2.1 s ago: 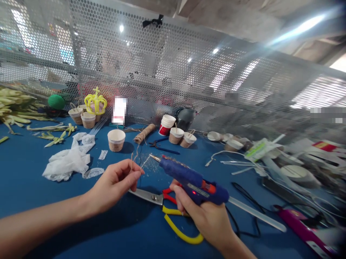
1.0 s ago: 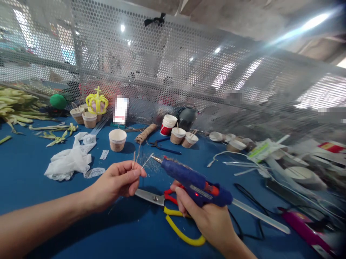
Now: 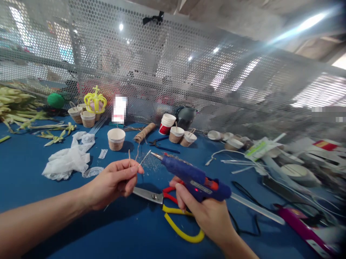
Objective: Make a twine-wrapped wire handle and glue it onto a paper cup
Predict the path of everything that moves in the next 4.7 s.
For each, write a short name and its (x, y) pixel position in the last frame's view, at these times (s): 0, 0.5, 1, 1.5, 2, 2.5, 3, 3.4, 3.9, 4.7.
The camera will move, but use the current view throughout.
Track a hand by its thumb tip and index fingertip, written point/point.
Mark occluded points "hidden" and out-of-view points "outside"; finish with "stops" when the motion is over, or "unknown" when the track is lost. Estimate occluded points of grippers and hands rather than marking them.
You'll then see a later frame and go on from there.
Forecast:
blue hot glue gun: (195, 179) (192, 178) (190, 170) (184, 159) (178, 163) (179, 168) stops
thin metal wire: (132, 173) (132, 171) (132, 168) (132, 166) (134, 166) (137, 171) (141, 171) (141, 166) (138, 167) (138, 168)
strand of jute twine: (130, 158) (128, 156) (126, 155) (126, 155) (127, 154) (130, 156) (132, 162) (145, 162) (141, 168) (141, 169)
left hand: (139, 166)/(142, 174) (138, 164)/(141, 171) (139, 163)/(139, 168) (139, 163)/(138, 167) (141, 164)/(140, 167) (144, 168)/(143, 172) (147, 173)/(144, 178) (137, 169)/(143, 172) (133, 165)/(134, 167) (132, 165)/(134, 165)
right hand: (176, 182)/(173, 189) (175, 181)/(171, 187) (174, 178)/(171, 179) (177, 160)/(177, 169) (176, 163)/(183, 175) (172, 165)/(167, 167) (147, 167)/(148, 170) (152, 161)/(152, 165) (147, 169)/(147, 171) (147, 170)/(146, 172)

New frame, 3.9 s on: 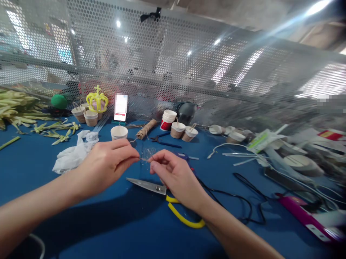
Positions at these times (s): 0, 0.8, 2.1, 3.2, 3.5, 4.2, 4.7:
right hand: (150, 161)/(150, 163) (151, 162)/(150, 164) (148, 163)/(152, 173) (148, 162)/(151, 173) (146, 164)/(150, 174) (149, 163)/(154, 172) (150, 163)/(154, 172)

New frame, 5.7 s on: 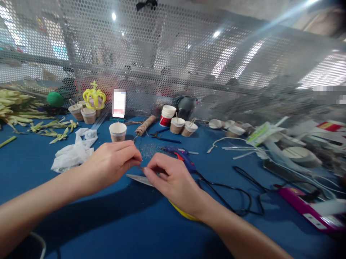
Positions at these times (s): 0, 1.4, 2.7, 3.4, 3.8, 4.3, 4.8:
thin metal wire: (141, 166) (142, 164) (141, 169) (145, 162) (141, 165) (146, 160) (143, 165)
strand of jute twine: (142, 167) (143, 165) (142, 169) (146, 161) (143, 165) (146, 159) (144, 165)
left hand: (138, 158)/(138, 162) (137, 160)/(137, 164) (138, 163)/(136, 169) (142, 167)/(140, 172) (138, 160)/(138, 165) (144, 169)/(143, 174) (139, 162)/(137, 166)
right hand: (145, 168)/(150, 177) (148, 164)/(153, 174) (146, 169)/(152, 177) (150, 160)/(154, 170) (148, 165)/(152, 174) (151, 159)/(155, 168) (148, 166)/(153, 174)

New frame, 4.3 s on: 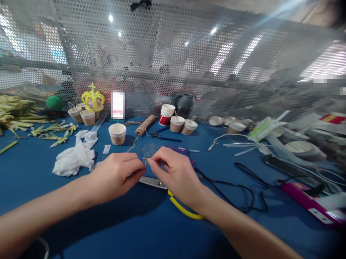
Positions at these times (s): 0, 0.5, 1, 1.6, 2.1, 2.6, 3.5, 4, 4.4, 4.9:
left hand: (143, 170)/(142, 174) (138, 162)/(137, 167) (140, 167)/(139, 176) (144, 172)/(141, 178) (142, 161)/(139, 165) (142, 169)/(142, 173) (141, 160)/(137, 165) (145, 161)/(144, 161) (146, 159)/(142, 164) (142, 162)/(139, 166)
right hand: (151, 159)/(155, 168) (147, 166)/(152, 174) (149, 160)/(154, 168) (150, 164)/(152, 173) (148, 165)/(153, 174) (149, 164)/(152, 172) (151, 163)/(153, 172) (152, 160)/(154, 168) (149, 162)/(150, 169) (151, 157)/(146, 152)

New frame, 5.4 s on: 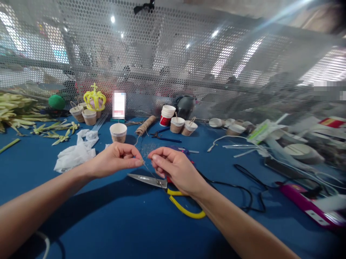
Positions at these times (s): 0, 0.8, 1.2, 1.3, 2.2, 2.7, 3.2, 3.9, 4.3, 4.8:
thin metal wire: (145, 165) (145, 178) (143, 178) (137, 181) (130, 185) (134, 180) (129, 187) (130, 189) (131, 184) (131, 192)
left hand: (143, 162)/(140, 165) (145, 160)/(140, 164) (147, 166)/(142, 171) (147, 166)/(142, 171) (147, 161)/(145, 166) (143, 168)/(142, 169) (149, 169)/(143, 170) (147, 166)/(143, 172) (148, 170)/(140, 172) (149, 170)/(142, 171)
right hand: (152, 156)/(149, 157) (142, 167)/(145, 165) (144, 165)/(144, 164) (144, 165)/(146, 165) (147, 160)/(150, 162) (146, 161)/(150, 164) (148, 161)/(150, 166) (148, 161)/(152, 169) (146, 161)/(153, 171) (147, 162)/(147, 164)

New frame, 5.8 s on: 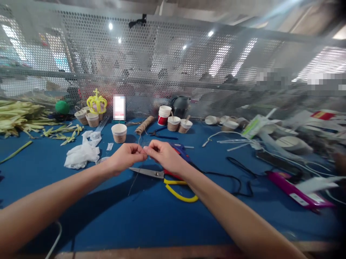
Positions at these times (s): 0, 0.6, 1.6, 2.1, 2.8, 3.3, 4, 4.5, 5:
thin metal wire: (137, 173) (138, 183) (138, 183) (140, 185) (138, 188) (138, 189) (137, 183) (138, 184) (138, 189)
strand of jute twine: (144, 149) (144, 159) stops
left hand: (149, 156)/(143, 158) (147, 163)/(140, 166) stops
right hand: (144, 147)/(151, 155) (143, 157)/(145, 160) (142, 156)/(146, 161) (141, 159)/(146, 162) (144, 157)/(146, 159) (143, 157)/(145, 160) (141, 158)/(146, 162) (142, 158)/(146, 161) (144, 156)/(142, 159)

